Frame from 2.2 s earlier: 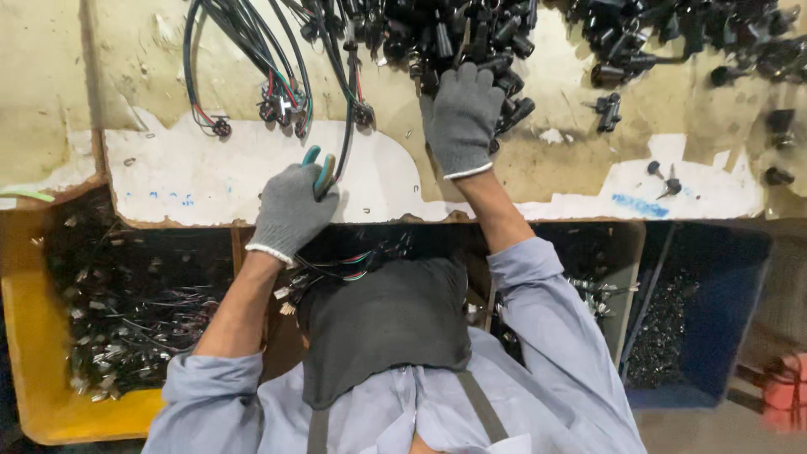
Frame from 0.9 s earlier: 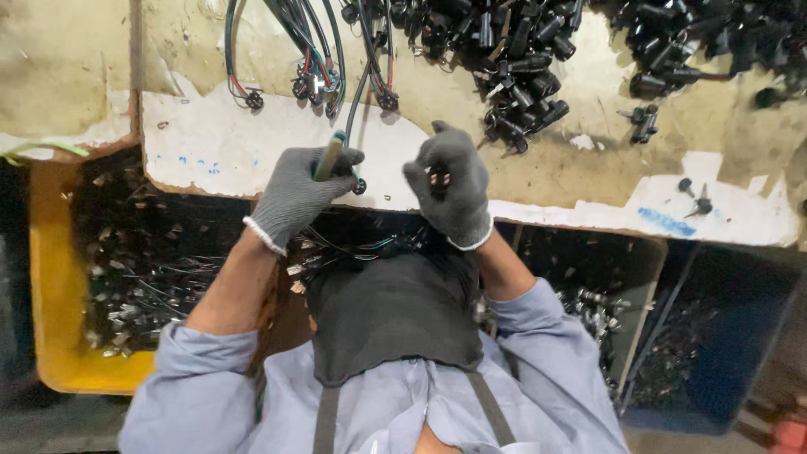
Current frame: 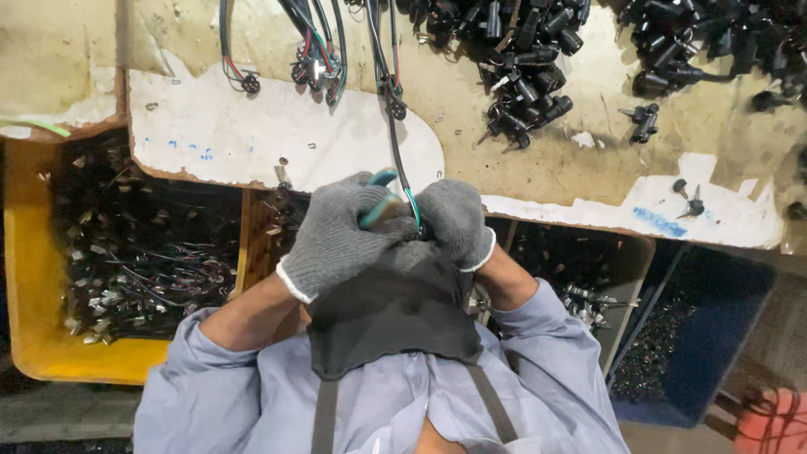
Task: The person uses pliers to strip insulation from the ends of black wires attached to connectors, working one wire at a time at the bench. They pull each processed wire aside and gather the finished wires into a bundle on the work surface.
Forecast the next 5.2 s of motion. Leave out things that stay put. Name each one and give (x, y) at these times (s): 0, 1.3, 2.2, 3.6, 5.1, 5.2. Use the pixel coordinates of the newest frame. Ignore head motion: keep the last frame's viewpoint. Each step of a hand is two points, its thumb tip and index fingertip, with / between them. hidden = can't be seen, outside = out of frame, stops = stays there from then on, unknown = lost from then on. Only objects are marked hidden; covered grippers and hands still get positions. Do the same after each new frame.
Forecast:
teal-handled pliers: (378, 199) (324, 143) (318, 201) (362, 169) (341, 250) (390, 371)
black cable with connector: (395, 145) (454, 154) hidden hidden hidden hidden
black cable with connector: hidden (360, 103) (377, 123) (399, 111) (369, 166) (347, 188)
left hand: (401, 230)/(395, 212) (351, 156)/(324, 145) (346, 207)/(318, 200) (347, 183)/(358, 180) (392, 270)/(393, 276) (432, 332)/(431, 320)
right hand: (400, 248)/(415, 210) (426, 229)/(410, 221) (501, 169)/(514, 153) (428, 214)/(440, 208) (382, 248)/(373, 224) (385, 280)/(376, 262)

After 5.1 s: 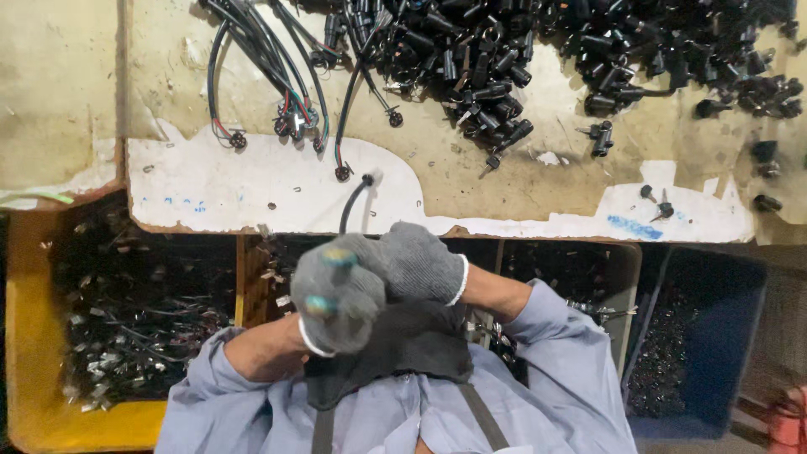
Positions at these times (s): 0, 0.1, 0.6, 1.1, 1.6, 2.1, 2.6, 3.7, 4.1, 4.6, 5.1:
teal-handled pliers: (328, 280) (385, 394) (357, 166) (335, 190) (357, 204) (370, 197) (361, 228) (379, 104) (349, 179) (341, 180) (339, 213)
black cable with connector: (351, 202) (334, 225) hidden hidden hidden hidden hidden hidden hidden hidden hidden
black cable with connector: (345, 107) (345, 107) (345, 106) (362, 145) (370, 143) (375, 144) (420, 183) hidden hidden hidden hidden
black cable with connector: (376, 91) (376, 91) (376, 91) (376, 91) (376, 91) (376, 91) (376, 91) (360, 62) (360, 102) (351, 110) (380, 166)
black ignition switch barrel: hidden hidden hidden hidden (515, 197) (443, 227) (404, 250) hidden hidden hidden hidden
black ignition switch barrel: hidden hidden hidden hidden hidden hidden hidden hidden (473, 122) (473, 160) (384, 240)
left hand: (377, 294)/(380, 300) (421, 351)/(420, 339) (366, 171)/(351, 172) (341, 199)/(340, 191) (364, 211)/(361, 201) (364, 216)/(368, 192) (390, 243)/(402, 215) (407, 131)/(380, 130) (349, 183)/(352, 179) (336, 192)/(340, 184) (377, 237)/(382, 224)
right hand: (372, 278)/(361, 256) (378, 310)/(367, 293) (408, 220)/(415, 198) (466, 146)/(486, 143) (475, 182)/(502, 173) (418, 221)/(429, 215) (377, 278)/(386, 233) (439, 171)/(455, 153) (459, 134)/(479, 118) (484, 151)/(468, 140) (367, 270)/(383, 229)

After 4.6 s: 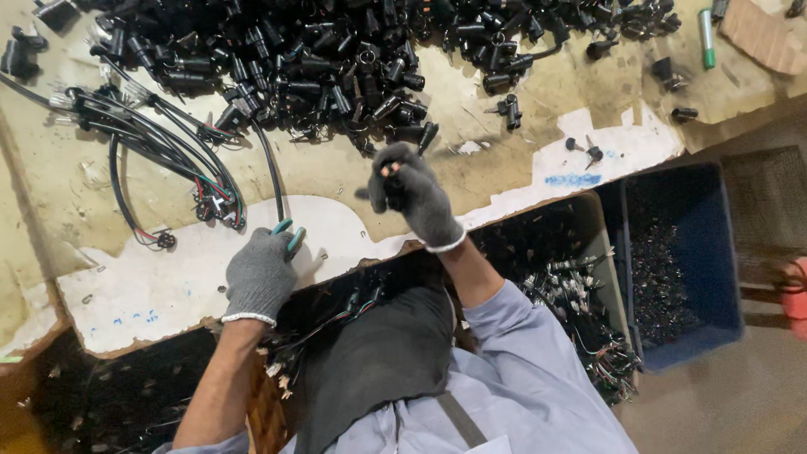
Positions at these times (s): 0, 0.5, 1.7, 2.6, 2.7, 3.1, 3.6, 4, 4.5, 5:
teal-handled pliers: (289, 236) (285, 275) (186, 142) (218, 195) (289, 212) (313, 245) (299, 243) (329, 274) (331, 288) (372, 411)
black cable with connector: (271, 170) (303, 220) hidden hidden hidden hidden hidden hidden hidden hidden
black cable with connector: hidden hidden hidden (288, 167) (288, 167) (293, 183) (283, 193) (327, 223) (324, 232) (316, 279)
black ignition switch barrel: (392, 180) (340, 282) hidden hidden hidden hidden hidden hidden hidden hidden
black ignition switch barrel: hidden hidden hidden (423, 157) (392, 212) (386, 235) (378, 261) (365, 287) (363, 273) (362, 260)
left hand: (288, 249)/(290, 240) (330, 283)/(331, 269) (238, 153)/(181, 146) (252, 188)/(244, 182) (296, 217)/(287, 216) (319, 253)/(319, 245) (325, 252)/(325, 234) (353, 291)/(356, 262) (365, 310)/(361, 277) (402, 392)/(393, 371)
right hand: (398, 169)/(380, 163) (334, 317)/(336, 272) (280, 225)/(272, 204) (441, 142)/(405, 145) (396, 192)/(376, 204) (386, 252)/(384, 251) (362, 277)/(363, 250) (358, 323)/(334, 282) (358, 325)/(336, 290) (364, 339)/(350, 324)

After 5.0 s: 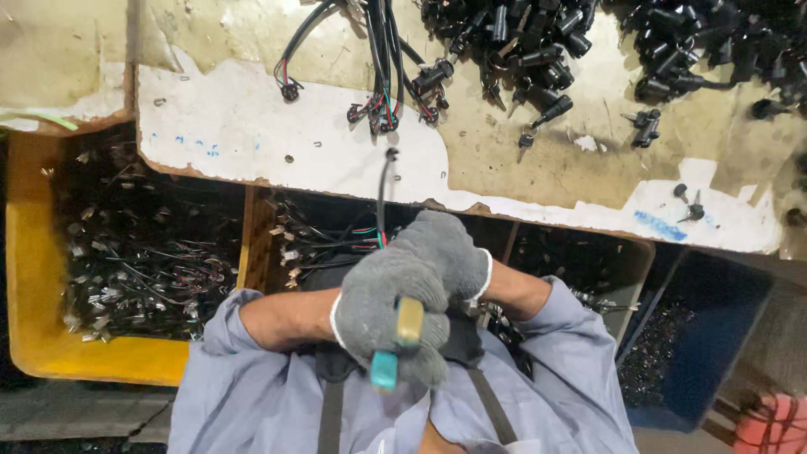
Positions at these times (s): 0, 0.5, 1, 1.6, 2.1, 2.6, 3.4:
teal-handled pliers: (397, 344) (248, 183) (323, 191) (374, 41) (346, 142) (344, 146) (391, 198)
black cable with connector: (382, 195) (316, 182) (349, 187) (404, 46) (389, 76) (395, 79) (440, 141)
black ignition switch barrel: (432, 200) (431, 189) (432, 119) (453, 86) stops
black ignition switch barrel: hidden hidden hidden (505, 140) (450, 195) (436, 209) (423, 225)
left hand: (433, 342)/(432, 318) (297, 168)/(287, 153) (339, 193)/(324, 190) (398, 63)/(371, 64) (336, 156)/(352, 147) (354, 164)/(348, 153) (411, 212)/(424, 183)
right hand: (395, 274)/(389, 253) (399, 192)/(427, 183) (417, 117)/(423, 87) (484, 140)/(502, 126) (426, 196)/(441, 181) (410, 211)/(428, 195) (395, 251)/(399, 191)

